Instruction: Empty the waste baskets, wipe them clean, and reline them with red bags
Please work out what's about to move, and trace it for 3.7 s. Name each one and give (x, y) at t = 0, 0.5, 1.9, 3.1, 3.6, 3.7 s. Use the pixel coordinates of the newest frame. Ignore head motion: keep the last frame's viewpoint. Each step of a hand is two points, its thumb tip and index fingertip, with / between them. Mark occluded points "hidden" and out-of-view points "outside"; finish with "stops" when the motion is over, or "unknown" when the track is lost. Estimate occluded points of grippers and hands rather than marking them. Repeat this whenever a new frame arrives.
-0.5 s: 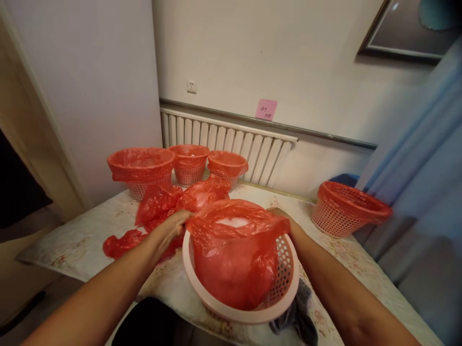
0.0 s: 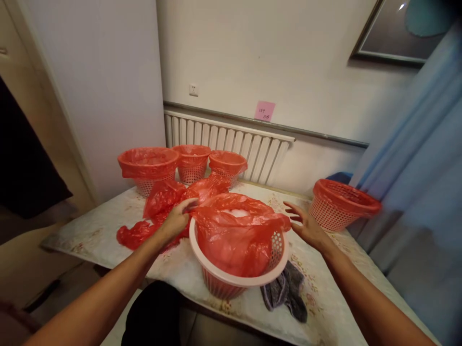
pink perforated waste basket: (235, 261) (235, 261) (238, 274) hidden hidden (273, 180)
red bag filled with white waste: (237, 235) (239, 238) (237, 246) hidden hidden (282, 172)
red bag filled with white waste: (206, 188) (206, 188) (206, 188) (207, 196) (214, 209) (214, 219)
left hand: (195, 217)/(201, 202) (187, 233)/(194, 230) (206, 253)/(215, 240) (222, 198)/(212, 186) (215, 212)/(215, 217) (212, 223)/(213, 228)
right hand: (285, 223)/(281, 205) (294, 268)/(288, 271) (275, 262)/(268, 251) unknown

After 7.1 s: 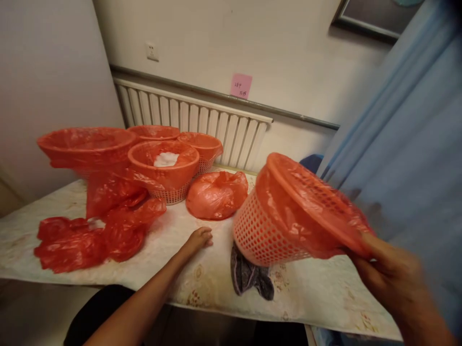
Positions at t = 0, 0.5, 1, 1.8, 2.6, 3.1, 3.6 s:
pink perforated waste basket: (292, 217) (199, 256) (182, 280) (175, 290) stops
empty red plastic bag: (314, 205) (198, 252) (177, 277) (187, 267) (178, 265) (172, 265) (176, 254)
right hand: (348, 244)/(358, 258) (233, 289)/(227, 289) (217, 319)/(205, 294) (204, 317)/(208, 291) (211, 284)/(213, 294) (246, 253)/(240, 241) (269, 211)/(264, 203)

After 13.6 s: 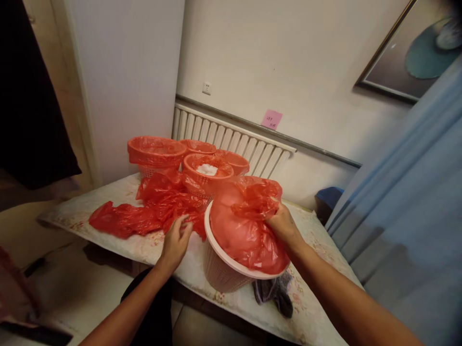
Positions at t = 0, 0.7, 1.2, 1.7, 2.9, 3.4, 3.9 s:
red bag filled with white waste: hidden (253, 228) (240, 232) (244, 228) (247, 223) (240, 231) (246, 237)
left hand: (190, 226)/(188, 218) (240, 227)/(241, 208) unknown

